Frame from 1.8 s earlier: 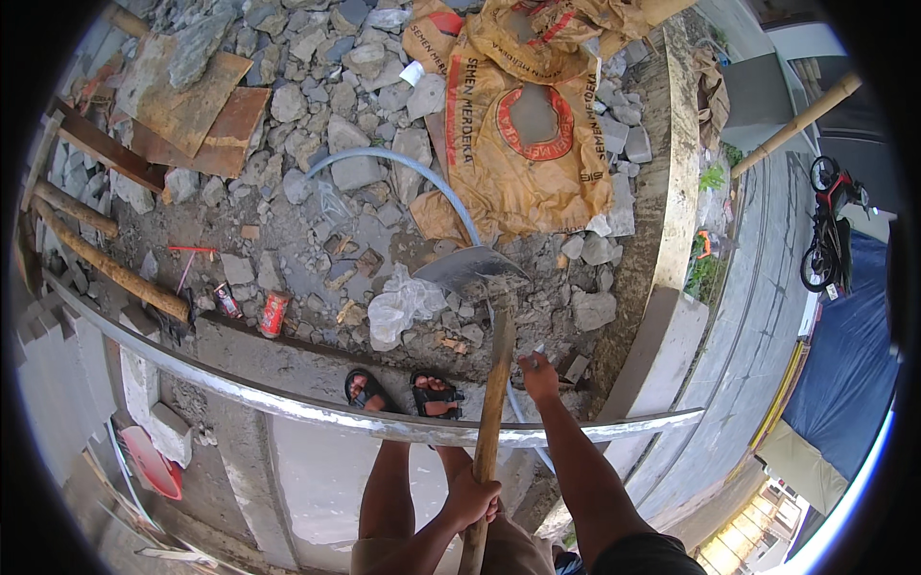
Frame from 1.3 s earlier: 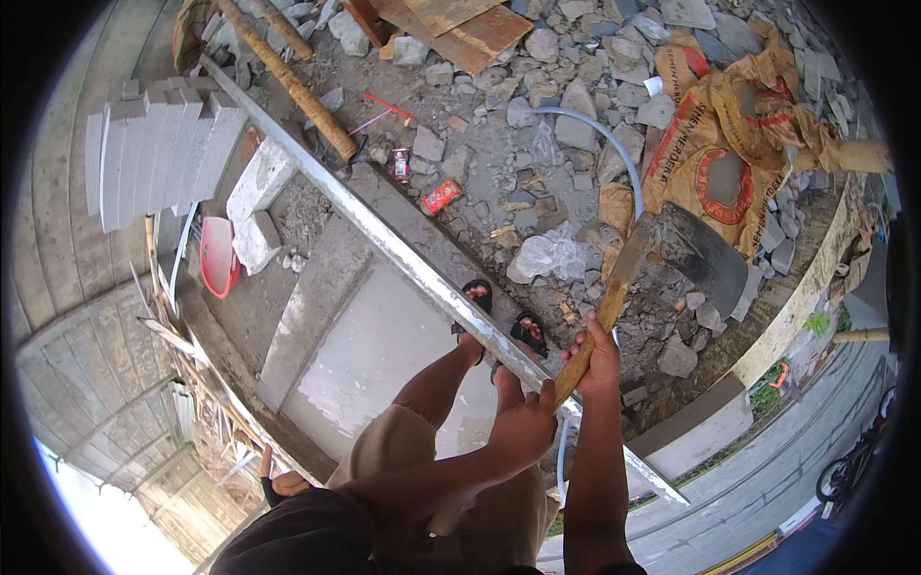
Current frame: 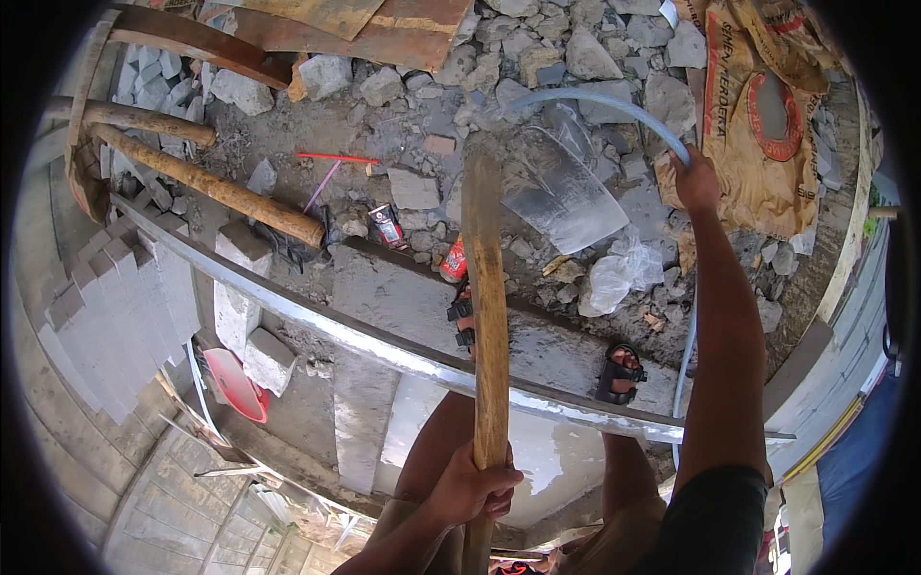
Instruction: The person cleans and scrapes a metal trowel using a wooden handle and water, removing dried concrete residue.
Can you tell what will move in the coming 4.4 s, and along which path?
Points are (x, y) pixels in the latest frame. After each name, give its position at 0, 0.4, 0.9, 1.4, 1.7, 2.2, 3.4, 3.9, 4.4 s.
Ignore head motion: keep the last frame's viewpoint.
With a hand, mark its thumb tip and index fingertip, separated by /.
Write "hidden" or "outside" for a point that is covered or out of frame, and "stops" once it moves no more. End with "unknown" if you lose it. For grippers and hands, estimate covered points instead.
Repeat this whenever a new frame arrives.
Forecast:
hoe with wooden handle and metal blade: (488, 287) (483, 288) (487, 284) (489, 287) (495, 279) (535, 316) (749, 304) (776, 290) (777, 313)
light blue water hose: (685, 158) (720, 261) (711, 325) (722, 278) (700, 238) stops
small metal scraper piece: hidden (699, 328) (699, 328) (699, 328) (699, 328) (699, 328) (699, 328) (703, 290) (704, 245)
left hand: (522, 476)/(509, 465) (523, 445)/(507, 437) (525, 430)/(514, 426) (518, 422)/(512, 383) (505, 401)/(507, 361) (503, 387)/(544, 364) (755, 358)/(745, 261) (830, 263)/(813, 256) (822, 279)/(802, 272)
right hand: (671, 159)/(689, 155) (712, 262)/(725, 256) (717, 338)/(728, 320) (728, 292)/(755, 264) (603, 423)/(642, 361) (641, 388)/(642, 362) (682, 333)/(692, 324) (658, 284)/(677, 269) (681, 242)/(701, 234)

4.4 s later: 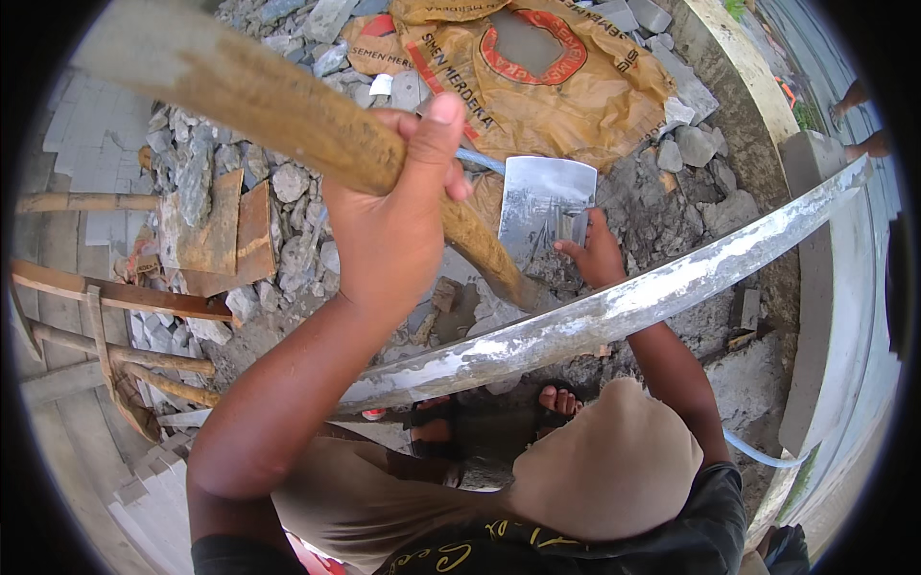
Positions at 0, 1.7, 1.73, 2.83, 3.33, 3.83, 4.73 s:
hoe with wooden handle and metal blade: (463, 230) (448, 230) (448, 228) (448, 235) stops
small metal scraper piece: (570, 227) (549, 223) (538, 245) (531, 264) (535, 265) (538, 269) (535, 224)
left hand: (440, 107)/(423, 149) (464, 93)/(434, 79) (466, 93)/(435, 78) (487, 74)/(479, 98) (490, 69)/(481, 97) (494, 66)/(484, 93) (477, 48)/(477, 81)
right hand: (557, 245)/(574, 218) (531, 265)/(544, 233) (534, 266)/(546, 233) (526, 276)/(539, 248) (533, 275)/(540, 247) (528, 275)/(547, 252) (516, 242)/(527, 216)

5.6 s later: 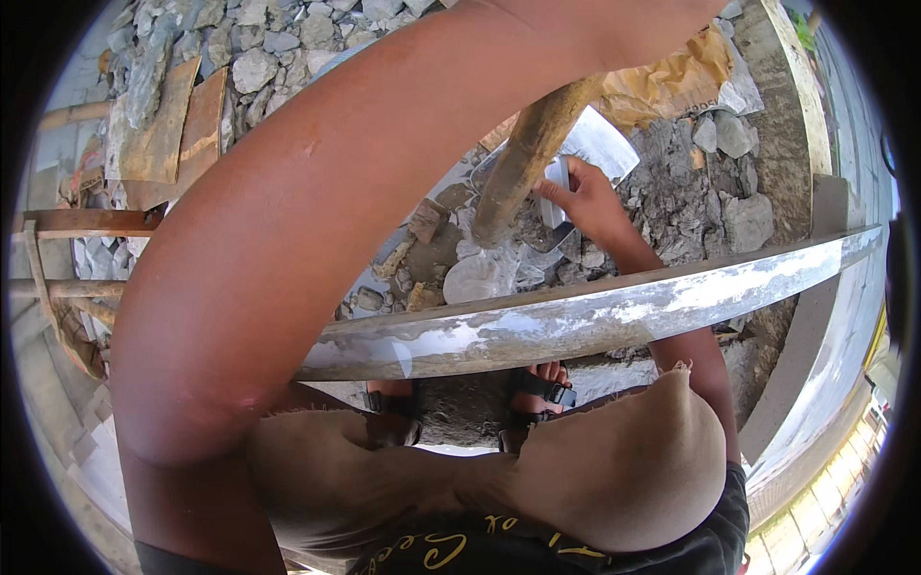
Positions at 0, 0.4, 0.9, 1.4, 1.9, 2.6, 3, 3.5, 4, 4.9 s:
hoe with wooden handle and metal blade: (527, 151) (529, 151) (526, 149) (519, 153) (498, 148) (506, 137) (505, 139) (502, 136) stops
small metal scraper piece: (555, 190) (557, 196) (557, 210) (543, 214) (529, 210) (571, 188) (549, 163) (544, 182) (548, 189) (558, 163)
right hand: (532, 177)/(544, 168) (535, 193)/(550, 181) (539, 210)/(549, 202) (539, 215)/(541, 212) (548, 220)/(533, 210) (552, 196)/(558, 186) (534, 178)/(538, 161) (538, 177)/(537, 160) (529, 196)/(534, 173) (534, 190)/(539, 162)

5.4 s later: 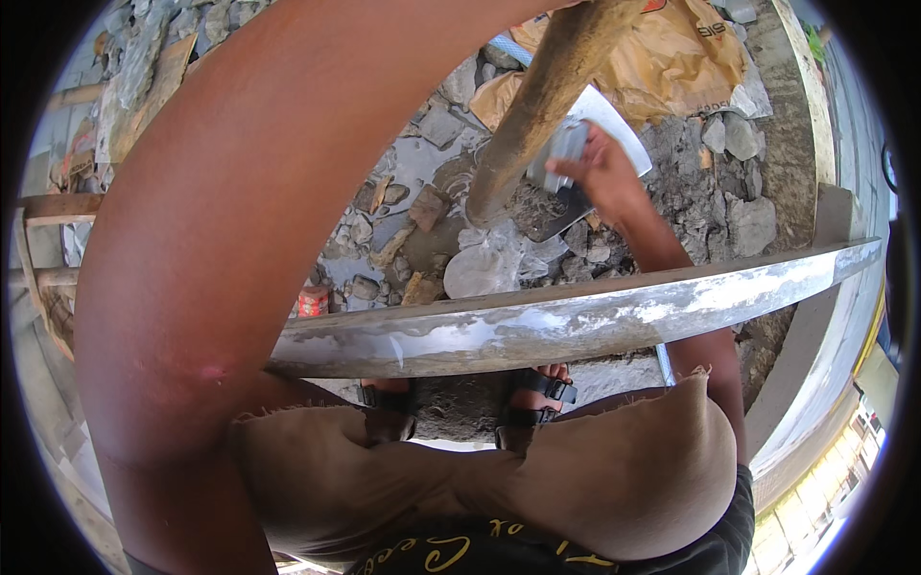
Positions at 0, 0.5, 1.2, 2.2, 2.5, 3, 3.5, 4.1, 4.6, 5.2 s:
hoe with wooden handle and metal blade: (530, 118) (530, 117) (559, 95) (541, 107) (543, 107) (563, 104) (550, 107) (537, 112) (516, 118) (525, 118)
small metal scraper piece: (566, 149) (553, 173) (531, 181) (546, 152) (548, 140) (537, 169) (545, 168) (540, 188) (527, 198) (519, 202)
right hand: (538, 185)/(543, 159) (534, 180)/(539, 154) (524, 191)/(530, 166) (521, 179)/(529, 149) (513, 189)/(525, 156) (521, 183)/(531, 159) (521, 177)/(532, 166) (526, 195)/(525, 189) (527, 207)/(520, 200) (529, 209)/(524, 199)

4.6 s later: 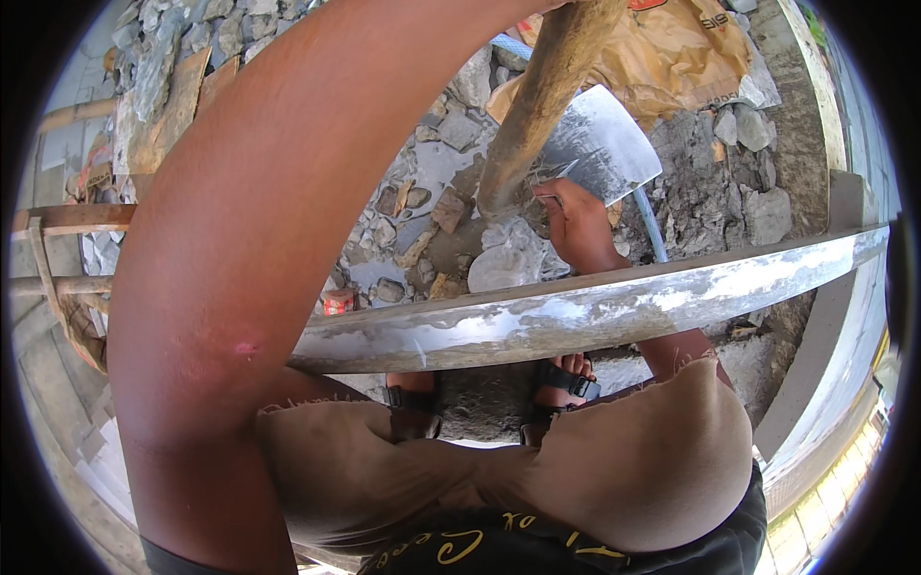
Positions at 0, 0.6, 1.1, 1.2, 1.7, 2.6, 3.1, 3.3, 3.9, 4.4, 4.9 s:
small metal scraper piece: (544, 197) (536, 201) (535, 195) (548, 192) (530, 198) (563, 179) (557, 170) (554, 168) (546, 203) (550, 178) (584, 138)
right hand: (545, 206)/(537, 199) (547, 208)/(542, 198) (542, 199)/(537, 191) (538, 198)/(533, 190) (546, 211)/(532, 202) (558, 187)/(553, 176) (542, 186)/(547, 162) (537, 180)/(546, 153) (536, 219)/(550, 186) (537, 191)/(547, 169) (554, 165)/(563, 146)

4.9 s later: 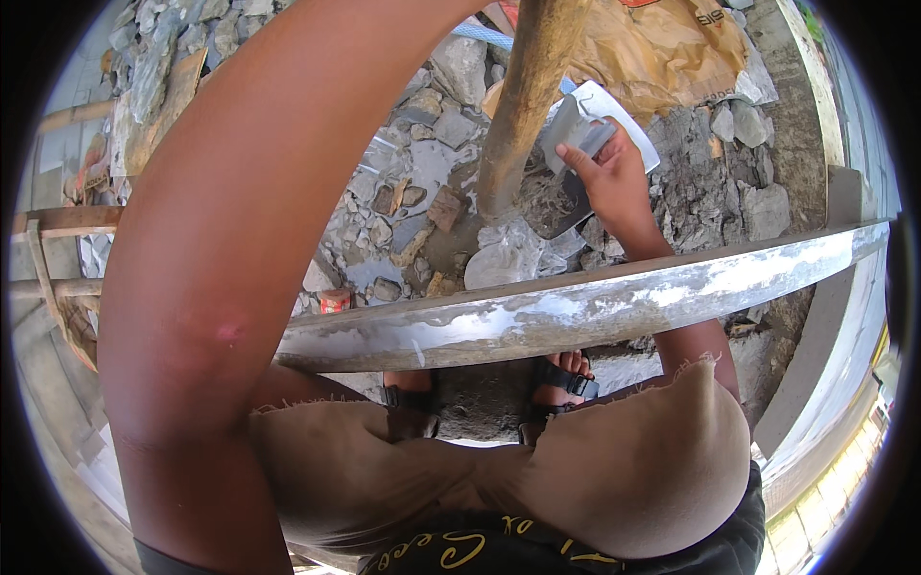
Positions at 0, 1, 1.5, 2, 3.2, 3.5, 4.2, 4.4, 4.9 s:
small metal scraper piece: (574, 137) (548, 151) (555, 135) (548, 131) (536, 175) (535, 171) (532, 168) (535, 157) (565, 143)
right hand: (544, 164)/(553, 144) (529, 172)/(528, 147) (527, 162)/(528, 147) (524, 163)/(525, 141) (524, 185)/(526, 166) (525, 184)/(530, 169) (539, 181)/(533, 158) (544, 171)/(538, 162) (555, 160)/(557, 152)

